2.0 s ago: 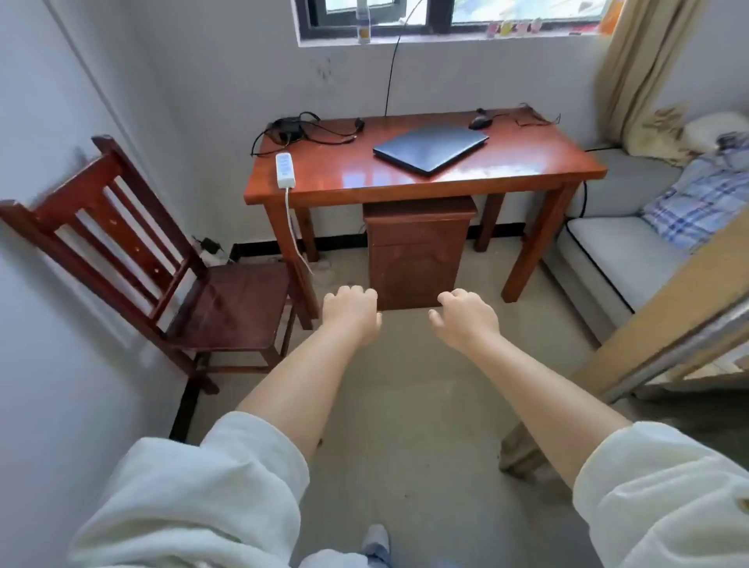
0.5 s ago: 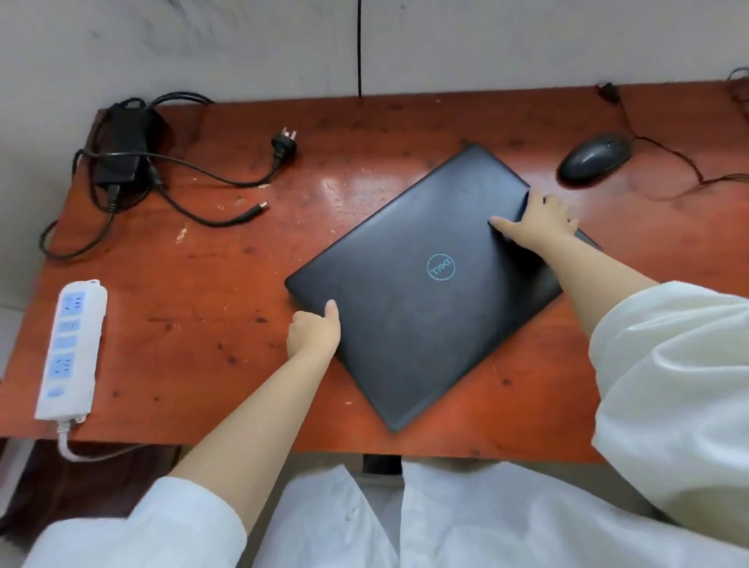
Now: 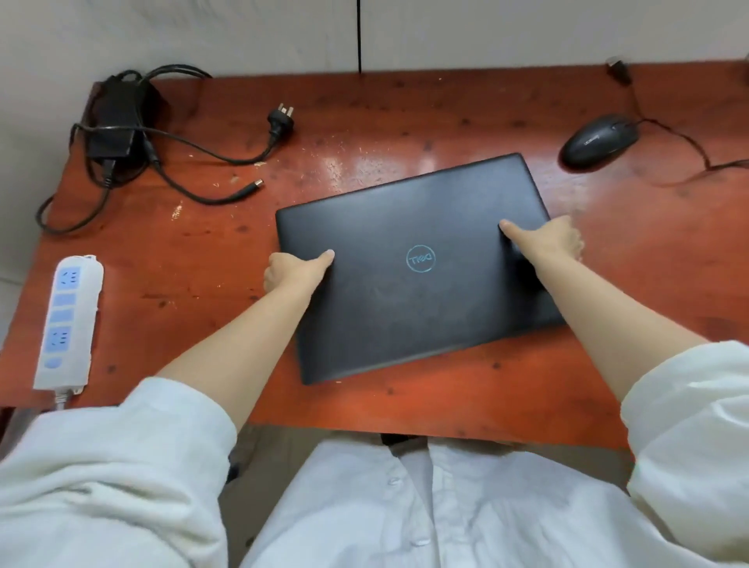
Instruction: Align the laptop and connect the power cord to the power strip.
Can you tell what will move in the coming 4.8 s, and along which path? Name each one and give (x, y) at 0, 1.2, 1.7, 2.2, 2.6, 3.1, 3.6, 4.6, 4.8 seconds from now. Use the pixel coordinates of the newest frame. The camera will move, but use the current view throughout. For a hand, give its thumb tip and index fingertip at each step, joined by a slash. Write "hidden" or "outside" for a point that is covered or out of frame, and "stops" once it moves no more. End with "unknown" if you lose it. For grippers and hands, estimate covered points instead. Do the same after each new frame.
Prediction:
black Dell laptop: (421, 265) (390, 272) (393, 273) (401, 277) stops
left hand: (329, 250)/(283, 264) (299, 250)/(262, 239) (298, 254)/(265, 246) (230, 207)/(224, 192) (243, 213)/(250, 209) (242, 210)/(254, 206) (255, 202)/(263, 203) (259, 204)/(262, 207) (251, 172)/(256, 172)
right hand: (503, 220)/(554, 231) (489, 257)/(530, 278) (485, 256)/(529, 259) (302, 218)/(324, 192) (308, 222)/(327, 193) (311, 220)/(329, 194) (302, 217)/(329, 194) (307, 227)/(329, 201) (315, 219)/(331, 206)

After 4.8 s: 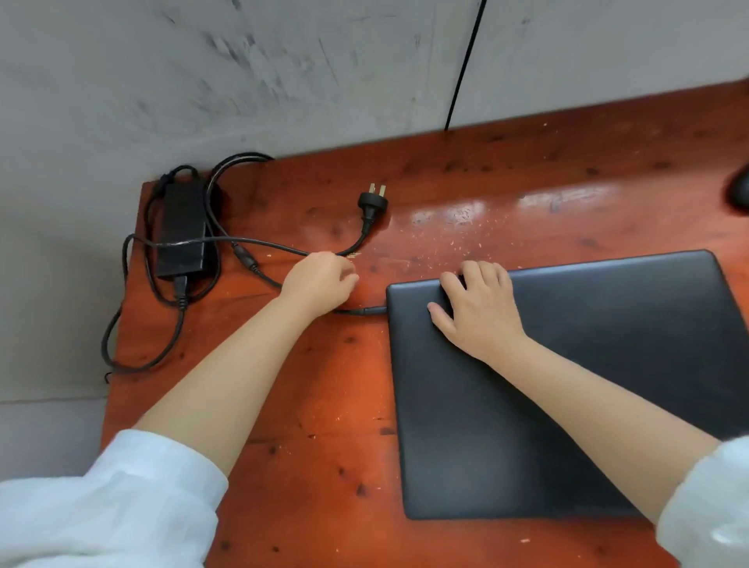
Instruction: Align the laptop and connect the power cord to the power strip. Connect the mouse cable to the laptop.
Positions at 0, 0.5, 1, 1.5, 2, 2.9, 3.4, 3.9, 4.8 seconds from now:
black power cord with three-pin plug: (372, 204) (375, 213) (282, 306) (71, 500) (74, 477) (73, 496) (82, 490) (105, 473) (163, 565)
left hand: (355, 272)/(354, 267) (374, 227)/(354, 214) (275, 313)/(271, 283) (89, 482)/(97, 454) (104, 437)/(121, 416) (136, 435)/(127, 442) (149, 431)/(145, 429) (173, 405)/(175, 396) (695, 407)/(670, 355)
right hand: (440, 318)/(459, 299) (442, 310)/(452, 299) (424, 319)/(427, 303) (248, 449)/(257, 406) (252, 447)/(260, 406) (248, 452)/(257, 412) (250, 452)/(259, 414) (250, 447)/(267, 403) outside

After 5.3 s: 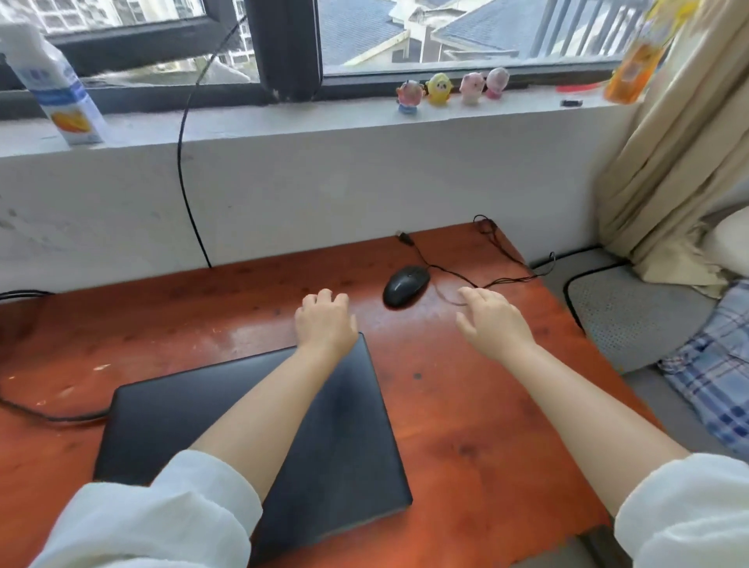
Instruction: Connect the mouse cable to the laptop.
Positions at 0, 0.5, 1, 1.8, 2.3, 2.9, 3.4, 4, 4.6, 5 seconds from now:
black wired USB mouse: (406, 287) (406, 287) (400, 285) (443, 321) (446, 341) (429, 400) (485, 352) (502, 327) (486, 330) (488, 332)
left hand: (349, 314)/(339, 300) (357, 326)/(340, 316) (345, 352)/(324, 339) (384, 352)/(364, 332) (469, 341)/(454, 327) (428, 375)/(417, 381) (461, 322)/(464, 336) (407, 360)/(388, 348) (333, 410)/(298, 405) (332, 410)/(298, 405)
right hand: (459, 312)/(460, 287) (430, 254)/(433, 249) (396, 240)/(385, 238) (457, 282)/(459, 288) (511, 269)/(513, 271) (606, 193)/(592, 193) (515, 228)/(518, 240) (411, 291)/(436, 305) (391, 359)/(400, 361) (394, 355)/(403, 361)

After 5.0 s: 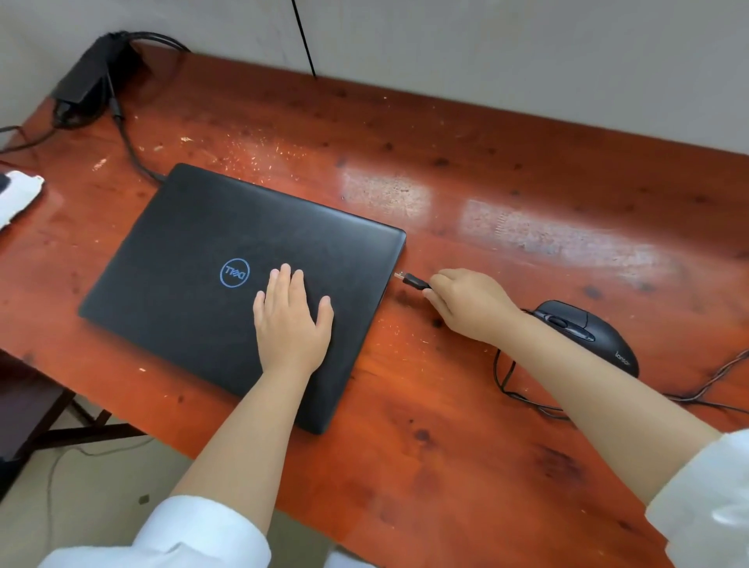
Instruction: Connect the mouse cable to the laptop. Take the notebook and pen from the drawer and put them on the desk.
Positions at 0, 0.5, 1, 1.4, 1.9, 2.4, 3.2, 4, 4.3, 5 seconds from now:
black wired USB mouse: (588, 337) (593, 330) (591, 330) (590, 330) (588, 329) (568, 337) (414, 459) (393, 475) stops
red-brown wooden drawer: hidden hidden hidden hidden hidden hidden hidden (256, 400) (256, 400) (270, 390)
left hand: (319, 297)/(294, 270) (318, 296)/(293, 271) (319, 297)/(293, 272) (319, 297)/(293, 272) (318, 298)/(293, 272) (328, 301)/(313, 269) (282, 358)/(293, 318) (51, 483)/(62, 453) (170, 427)/(166, 400) (219, 365)/(191, 340)
right hand: (423, 283)/(435, 297) (414, 280)/(419, 311) (417, 276)/(423, 304) (417, 275)/(419, 302) (408, 272)/(421, 307) (561, 375)/(545, 305) (384, 447)/(422, 423) outside (280, 483)/(306, 473) (330, 413)/(368, 418)

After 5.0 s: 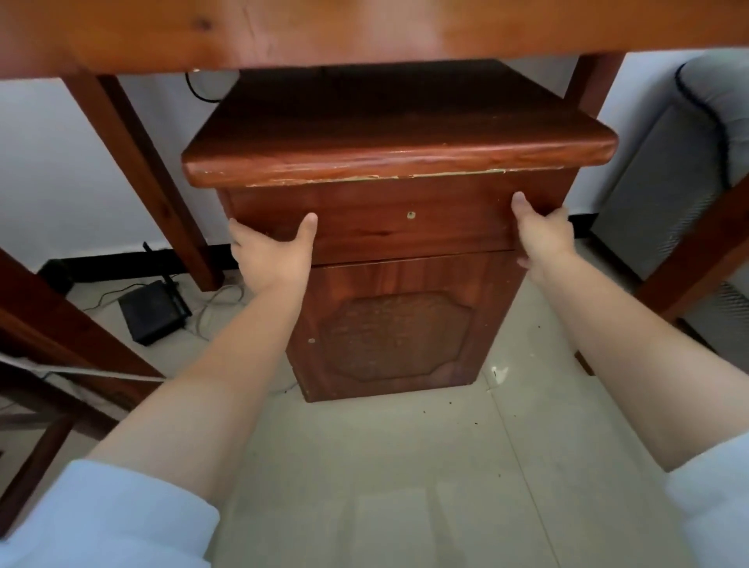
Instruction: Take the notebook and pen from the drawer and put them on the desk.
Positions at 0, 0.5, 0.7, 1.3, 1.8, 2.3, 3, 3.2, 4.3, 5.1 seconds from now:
red-brown wooden drawer: (410, 217) (419, 241) (425, 265) (421, 278) (417, 311) (413, 303) (408, 307) (410, 305) (420, 322) (420, 322)
gray ring-bound notebook: hidden hidden (411, 254) (411, 254) (411, 254) (411, 254) (411, 254) (411, 254) (411, 258) (406, 174)
silver and black pen: hidden hidden hidden hidden (411, 332) (411, 332) (413, 333) (418, 333) (540, 310) (601, 234)
left hand: (310, 209)/(228, 216) (282, 238)/(220, 265) (266, 270)/(217, 300) (373, 311)/(356, 279) (366, 360)/(364, 333) (317, 319)/(310, 321) (317, 316)/(312, 323) (318, 317)/(311, 327) (365, 286)/(315, 263) (292, 264)/(320, 229)
right hand: (517, 187)/(548, 205) (568, 210)/(576, 232) (601, 240)/(594, 260) (453, 314)/(468, 277) (453, 365)/(463, 338) (418, 315)/(432, 330) (432, 329)/(428, 331) (436, 330)/(432, 332) (459, 251)/(475, 262) (569, 189)/(552, 225)

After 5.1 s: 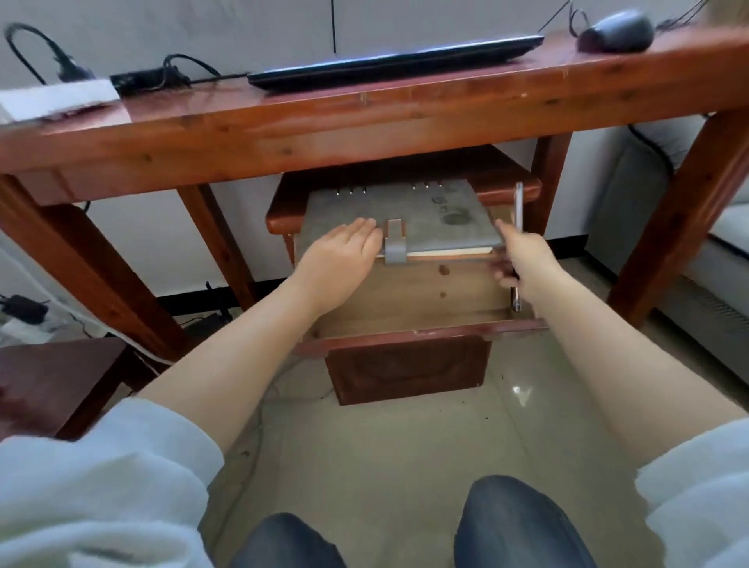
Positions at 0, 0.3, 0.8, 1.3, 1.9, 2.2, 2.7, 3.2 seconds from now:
red-brown wooden drawer: (415, 305) (419, 303) (423, 283) (410, 245) (483, 232) stops
gray ring-bound notebook: (398, 220) (387, 206) (390, 189) (374, 179) (392, 196) (400, 244) (290, 231) outside
silver and black pen: (518, 246) (477, 354) (439, 342) (428, 270) (482, 241) (487, 254) (397, 198) outside
left hand: (337, 272)/(351, 253) (344, 233)/(354, 201) (348, 216)/(345, 200) (340, 208)/(332, 190) (345, 287)/(346, 266) (367, 242)/(348, 239) (221, 227)/(240, 267) outside
right hand: (492, 222)/(486, 243) (484, 345)/(483, 356) (440, 343)/(432, 309) (428, 269)/(418, 248) (459, 208)/(450, 222) (460, 233)/(459, 233) (355, 187)/(357, 217) outside

